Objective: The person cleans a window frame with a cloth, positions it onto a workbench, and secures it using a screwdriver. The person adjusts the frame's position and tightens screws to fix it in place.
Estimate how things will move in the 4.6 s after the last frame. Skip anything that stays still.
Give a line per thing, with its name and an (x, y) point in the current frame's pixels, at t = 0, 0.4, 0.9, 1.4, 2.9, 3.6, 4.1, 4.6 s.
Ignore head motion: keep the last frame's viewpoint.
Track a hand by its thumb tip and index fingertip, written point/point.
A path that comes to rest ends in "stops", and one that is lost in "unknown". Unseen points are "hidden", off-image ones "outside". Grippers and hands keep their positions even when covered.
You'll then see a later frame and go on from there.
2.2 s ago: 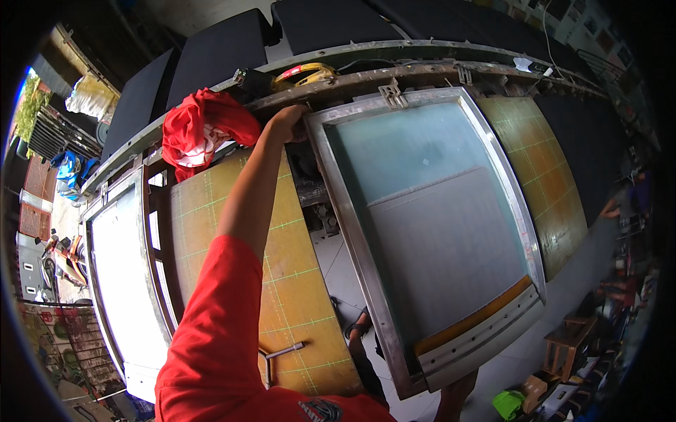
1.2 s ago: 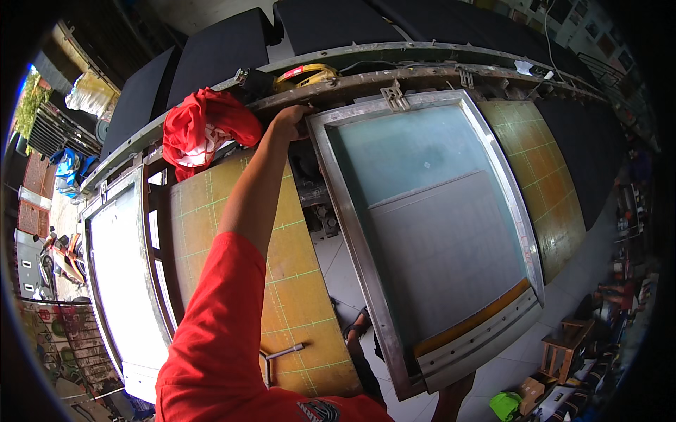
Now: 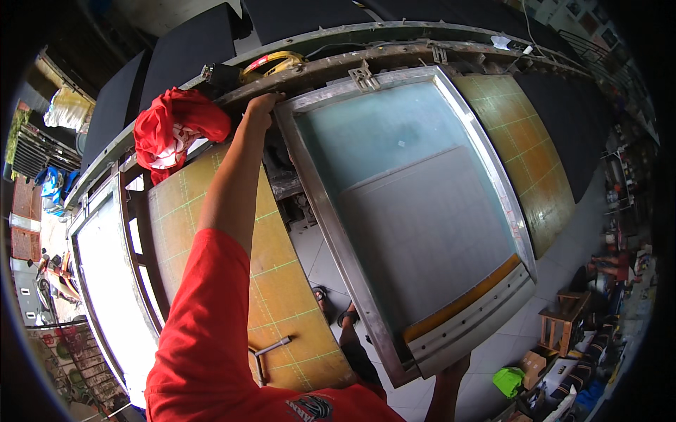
aluminium screen-printing frame: (410, 207) (408, 206) (415, 208) (432, 224) (419, 195) (406, 203) stops
small metal wrench: hidden hidden hidden (542, 303) (540, 252) (534, 269) hidden hidden
left hand: (285, 94)/(283, 96) (281, 92)/(286, 93) (274, 105)/(274, 115) (350, 366)/(332, 344) (374, 385)/(363, 374) (375, 153)/(392, 146) (371, 155)/(387, 152) (311, 108)/(312, 100)
right hand: (470, 343)/(462, 328) (469, 344)/(462, 329) (470, 338)/(463, 325) (539, 306)/(533, 305) (540, 259)/(533, 265) stops

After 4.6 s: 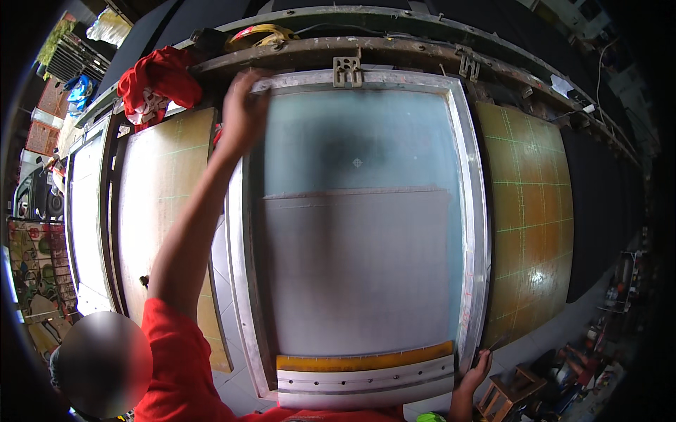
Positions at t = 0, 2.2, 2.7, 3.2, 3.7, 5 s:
left hand: (265, 94)/(270, 84) (252, 66)/(257, 69) (250, 68)/(251, 66) (241, 72)/(236, 79) (230, 133)/(241, 128) (247, 137)/(252, 151)
right hand: (489, 351)/(479, 354) (490, 352)/(480, 356) (491, 352)/(480, 355) (491, 348)/(481, 350) (509, 142)/(501, 126) (214, 64)/(220, 58)

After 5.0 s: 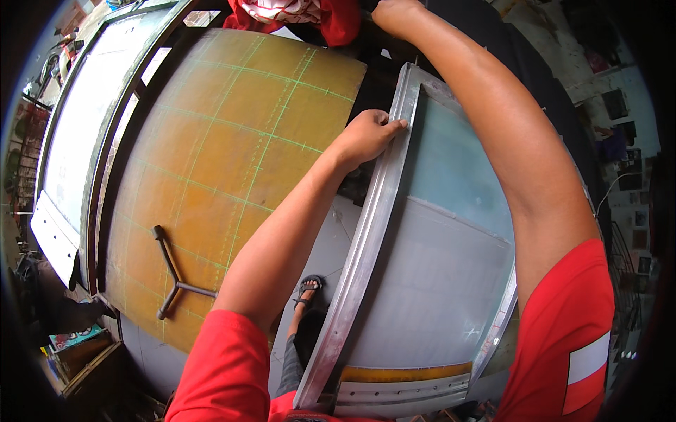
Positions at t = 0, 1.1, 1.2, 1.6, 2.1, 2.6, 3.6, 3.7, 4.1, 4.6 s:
aluminium screen-printing frame: (438, 248) (446, 254) (450, 256) (438, 251) (450, 251) stops
small metal wrench: hidden (565, 164) (574, 265) (489, 384) (468, 387) hidden hidden hidden hidden hidden
left hand: (407, 124)/(394, 138) (394, 118)/(389, 129) (393, 116)/(389, 127) (382, 112)/(382, 120) (377, 110)/(374, 117) stops
right hand: (396, 28)/(399, 27) (575, 183)/(569, 176) (576, 281)/(574, 274) (489, 391)/(486, 388) (479, 388)/(476, 384) (483, 387)/(477, 384) (472, 388)/(464, 379) stops

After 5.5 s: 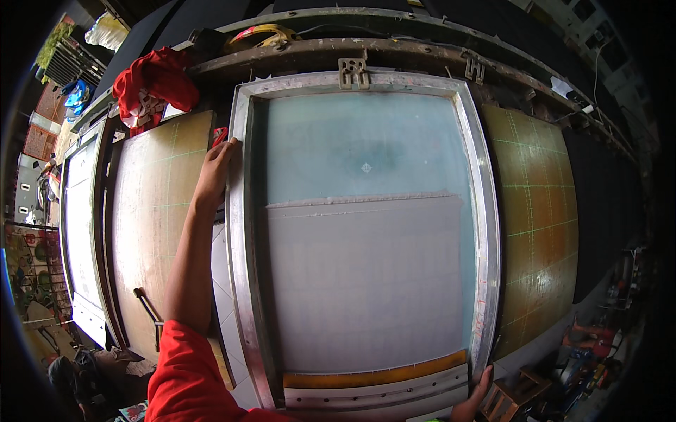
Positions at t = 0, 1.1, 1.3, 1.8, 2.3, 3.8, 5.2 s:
left hand: (231, 140)/(241, 146) (215, 71)/(218, 81) (244, 69)/(247, 71) (260, 72)/(263, 76) (256, 67)/(260, 72) (252, 74)/(255, 80) (328, 169)/(356, 170)
right hand: (479, 374)/(483, 363) (480, 375)/(487, 361) (492, 366)/(484, 352) stops

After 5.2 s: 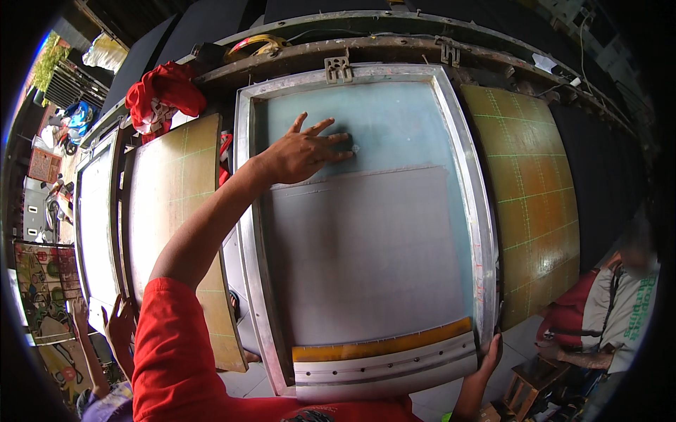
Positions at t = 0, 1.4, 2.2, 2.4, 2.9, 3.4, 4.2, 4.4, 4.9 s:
aluminium screen-printing frame: (363, 212) (367, 228) (364, 219) stops
left hand: (323, 154)/(347, 153) (269, 360)/(264, 343) (266, 367)/(267, 353) (266, 372)/(264, 359) (267, 373)/(270, 364) stops
right hand: (500, 337)/(491, 328) (497, 323)/(491, 314) (498, 332)/(486, 323) (493, 339)/(487, 329) (466, 359)/(495, 338) (477, 356)/(494, 337) (495, 345)/(486, 334) stops

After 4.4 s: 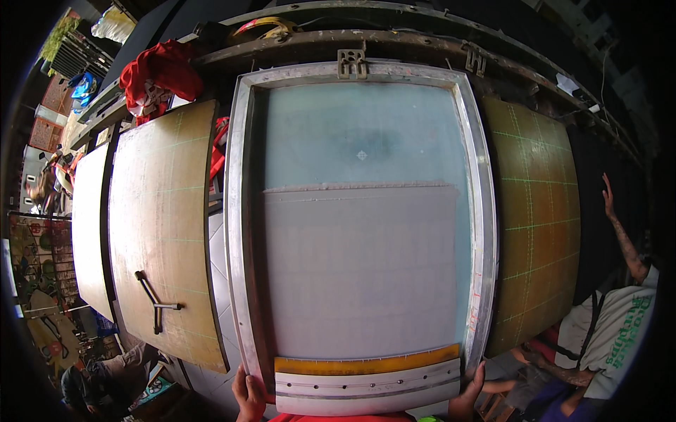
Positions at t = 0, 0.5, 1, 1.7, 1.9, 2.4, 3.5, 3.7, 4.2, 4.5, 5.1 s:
left hand: (250, 377)/(251, 368) (251, 376)/(253, 369) (251, 375)/(254, 368) (234, 368)/(235, 356) (164, 197)/(171, 191) (255, 66)/(260, 72) (235, 181)/(217, 149) (228, 345)/(221, 323) (240, 368)/(245, 351) (239, 371)/(240, 355) (345, 152)/(358, 137)
right hand: (481, 366)/(469, 357) (481, 367)/(470, 356) (477, 373)/(470, 359) (485, 360)/(472, 346) (486, 360)/(474, 346) (487, 359)/(475, 346) (483, 357)/(474, 347) (483, 355)/(472, 344) (484, 352)/(474, 341) (482, 352)/(474, 343) (483, 357)/(475, 345)

